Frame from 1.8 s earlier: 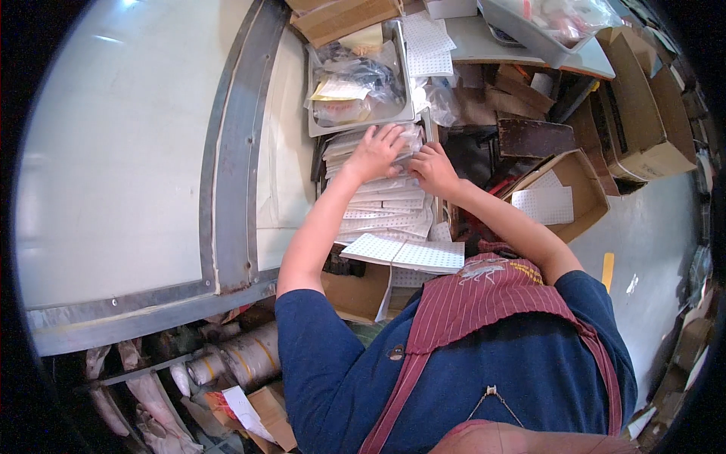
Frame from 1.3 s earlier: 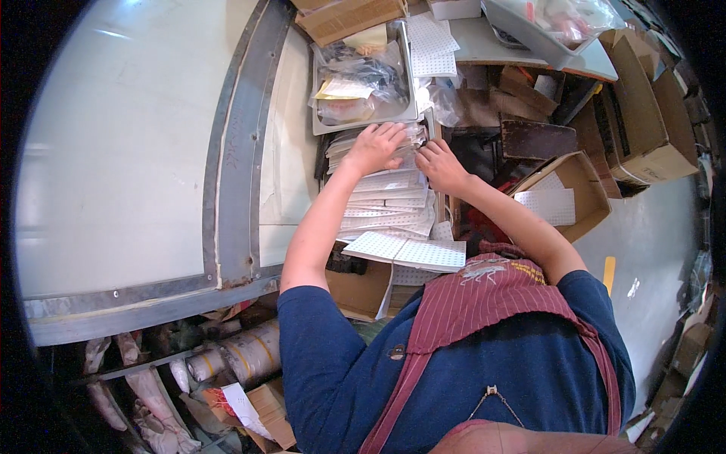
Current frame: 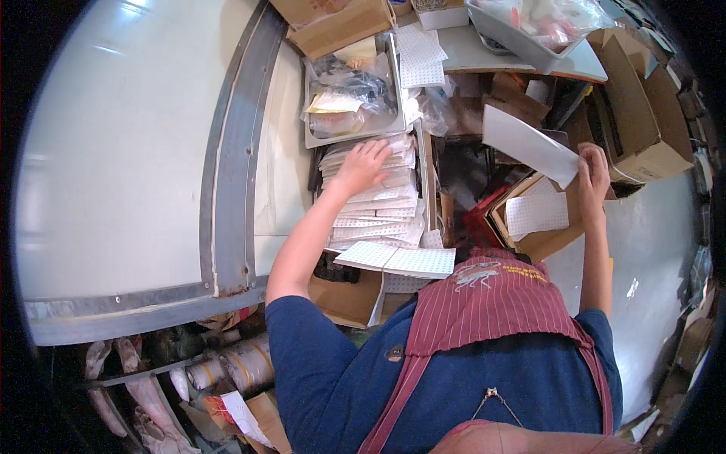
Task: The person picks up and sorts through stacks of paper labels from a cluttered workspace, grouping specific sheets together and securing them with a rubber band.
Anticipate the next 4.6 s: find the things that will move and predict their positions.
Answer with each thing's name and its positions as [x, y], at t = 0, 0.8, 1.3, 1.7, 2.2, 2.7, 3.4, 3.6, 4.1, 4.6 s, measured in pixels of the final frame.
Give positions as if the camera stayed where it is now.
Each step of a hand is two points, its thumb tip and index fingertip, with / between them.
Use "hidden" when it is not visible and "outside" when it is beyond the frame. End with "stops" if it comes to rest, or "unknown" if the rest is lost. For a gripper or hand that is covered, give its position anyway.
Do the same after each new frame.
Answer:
white printed label sheet: [531, 145] [532, 150] [540, 175] [545, 184] [519, 167] [524, 173] [534, 177] [536, 178] [538, 183] [546, 183]
left hand: [388, 175]/[390, 151] [395, 188]/[391, 182] [383, 191]/[392, 180] [385, 163]/[390, 159] [402, 178]/[394, 177] [399, 192]/[403, 185] [398, 184]/[396, 181] [396, 184]/[396, 180] [391, 174]/[387, 176] [400, 161]/[407, 163]
right hand: [582, 160]/[582, 154] [555, 163]/[557, 161] [563, 182]/[564, 178] [563, 190]/[564, 186] [545, 188]/[548, 185] [544, 191]/[547, 188] [551, 193]/[553, 191] [552, 195]/[555, 192] [556, 197]/[559, 194] [560, 196]/[562, 192]

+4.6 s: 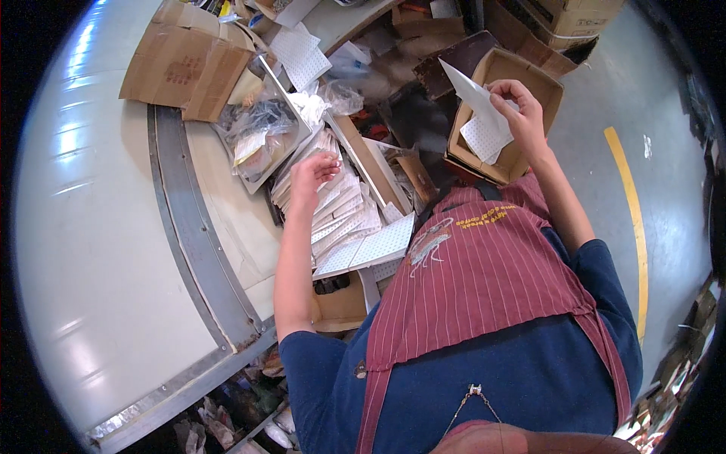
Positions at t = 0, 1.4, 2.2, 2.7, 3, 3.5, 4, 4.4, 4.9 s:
white printed label sheet: [471, 94] [429, 70] [402, 96] [428, 78] [449, 75] [449, 73] [472, 61] [540, 64] [525, 112]
left hand: [324, 159]/[333, 156] [390, 120]/[389, 146] [364, 111]/[379, 119] [376, 124]/[387, 117] [369, 132]/[373, 134] [354, 127]/[359, 162] [378, 135]/[373, 140] [370, 138]/[371, 140] [352, 126]/[358, 155]
right hand: [493, 98]/[494, 92] [461, 121]/[458, 114] [460, 112]/[449, 96] [463, 107]/[459, 85] [480, 93]/[473, 72] [484, 94]/[477, 76] [506, 87]/[502, 69] [557, 84]/[555, 73] [537, 127]/[535, 119]

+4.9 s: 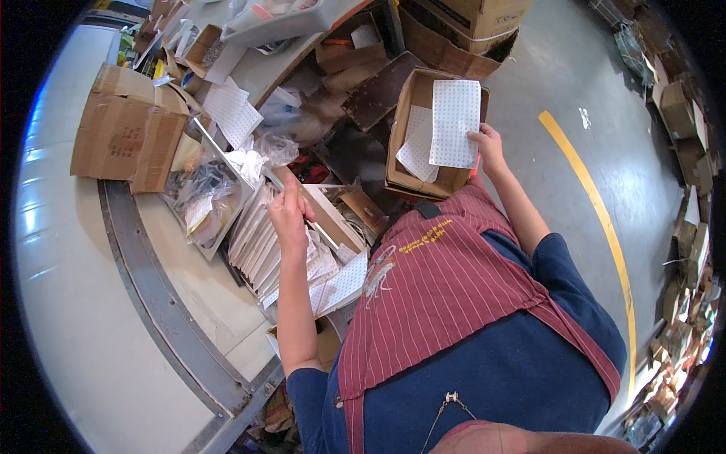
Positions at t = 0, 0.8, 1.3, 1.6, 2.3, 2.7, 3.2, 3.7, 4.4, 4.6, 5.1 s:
white printed label sheet: [455, 123] [422, 138] stops
rubber-banded bundle of label sheets: [334, 289] [334, 289] [334, 289] [334, 289] [334, 289] [334, 289] [334, 289] [331, 289] [337, 257] [338, 241] [314, 242]
left hand: [290, 178]/[301, 206] [301, 190]/[298, 202] [314, 199]/[305, 200] [318, 193]/[308, 194] [314, 176]/[317, 195] [314, 185]/[308, 173] [337, 279]/[333, 257] [329, 307]/[325, 285] [334, 248]/[324, 235] [325, 243]/[319, 235] [289, 253]/[287, 233]
right hand: [470, 134]/[467, 127] [455, 148]/[453, 139] [454, 149]/[457, 135] [455, 151]/[459, 138] [456, 151]/[460, 138] [461, 150]/[467, 136] [451, 150]/[444, 148] [421, 147]/[414, 146] [344, 200]/[318, 194] [354, 181]/[331, 161] [342, 201]/[336, 197]

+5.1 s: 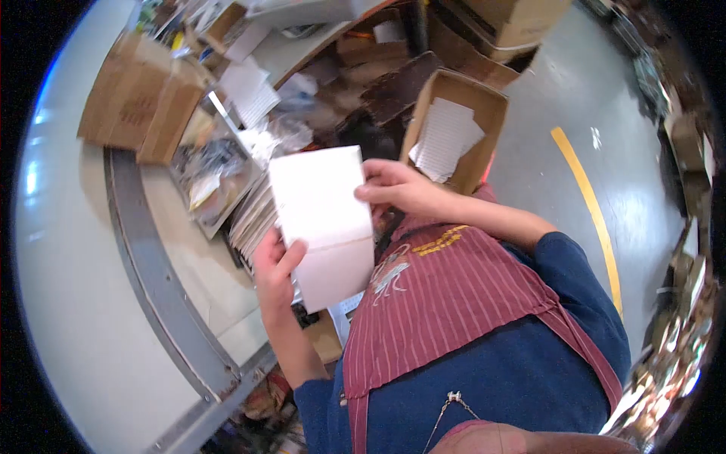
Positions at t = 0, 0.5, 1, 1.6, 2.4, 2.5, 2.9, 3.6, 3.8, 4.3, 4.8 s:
rubber-banded bundle of label sheets: [324, 229] [316, 234] [323, 233] [335, 234] [327, 236] [316, 244] [297, 241] [333, 240] [339, 238] [360, 226] [366, 224]
white printed label sheet: hidden hidden hidden hidden [394, 93] [427, 81] [457, 102] [450, 134] stops
left hand: [297, 239]/[296, 218] [269, 250]/[324, 205] [277, 253]/[332, 202] [293, 251]/[347, 208] [288, 245]/[344, 209] [275, 250]/[326, 210] [254, 253]/[305, 209] [311, 241]/[337, 221] [325, 238]/[347, 222] [364, 231]/[356, 209] [368, 231]/[365, 207]
right hand: [358, 191]/[350, 187] [347, 193]/[340, 192] [355, 198]/[351, 136] [361, 175]/[366, 163] [470, 65]/[462, 68] [501, 77]/[488, 76] [484, 134]/[482, 128] [427, 185]/[425, 177] [397, 192]/[393, 185] [363, 208]/[371, 202] [373, 205]/[375, 205]

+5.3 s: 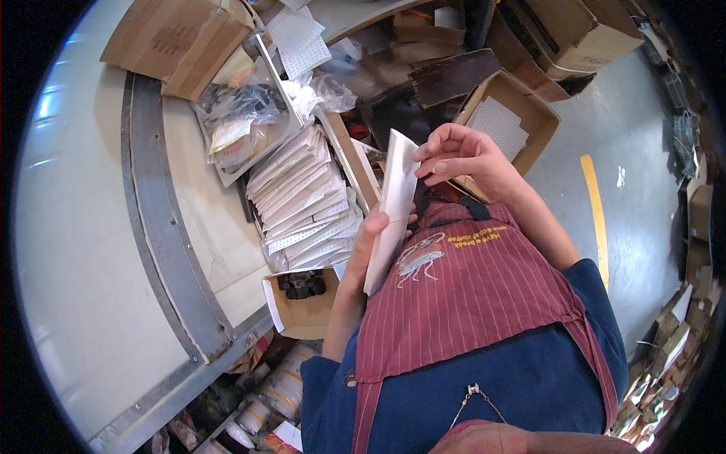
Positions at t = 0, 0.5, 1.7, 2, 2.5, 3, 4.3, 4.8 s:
rubber-banded bundle of label sheets: [392, 212] [317, 211] [271, 274] [280, 265] [289, 264] stops
white printed label sheet: [499, 128] [499, 128] [499, 128] [499, 128] [489, 144] [503, 130] [501, 134] [502, 146]
left hand: [380, 213]/[404, 202] [272, 216]/[327, 170] [240, 293]/[258, 244] [251, 279]/[273, 236] [259, 272]/[278, 236] stops
right hand: [440, 163]/[435, 153] [447, 154]/[440, 159] [444, 182]/[437, 171] [478, 157]/[476, 155] [517, 141]/[522, 121] [527, 124]/[529, 120] [471, 148]/[462, 141] [473, 145]/[463, 135]

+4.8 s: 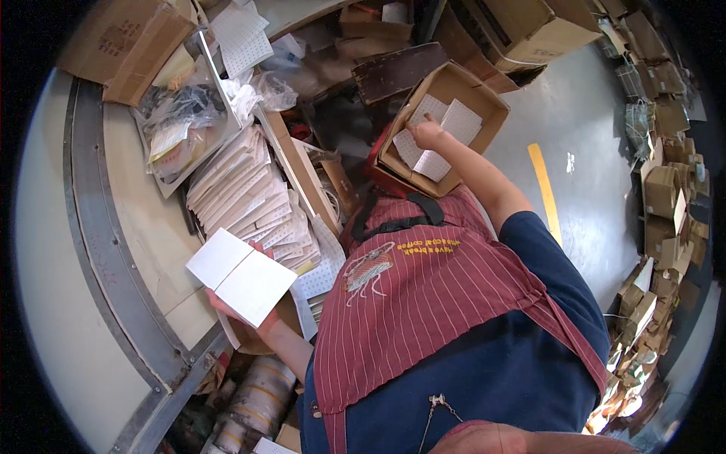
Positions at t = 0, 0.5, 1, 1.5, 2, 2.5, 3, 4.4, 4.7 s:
white printed label sheet: [449, 138] [450, 141] [472, 148] [460, 128] [472, 126] [444, 143] stops
right hand: [419, 139]/[408, 129] [430, 151]/[421, 143] [453, 169]/[448, 164] [466, 161]/[462, 154] [456, 159]/[444, 148] [444, 184]/[441, 174] [426, 195]/[422, 178] [422, 180]/[427, 167] [421, 185]/[427, 171]

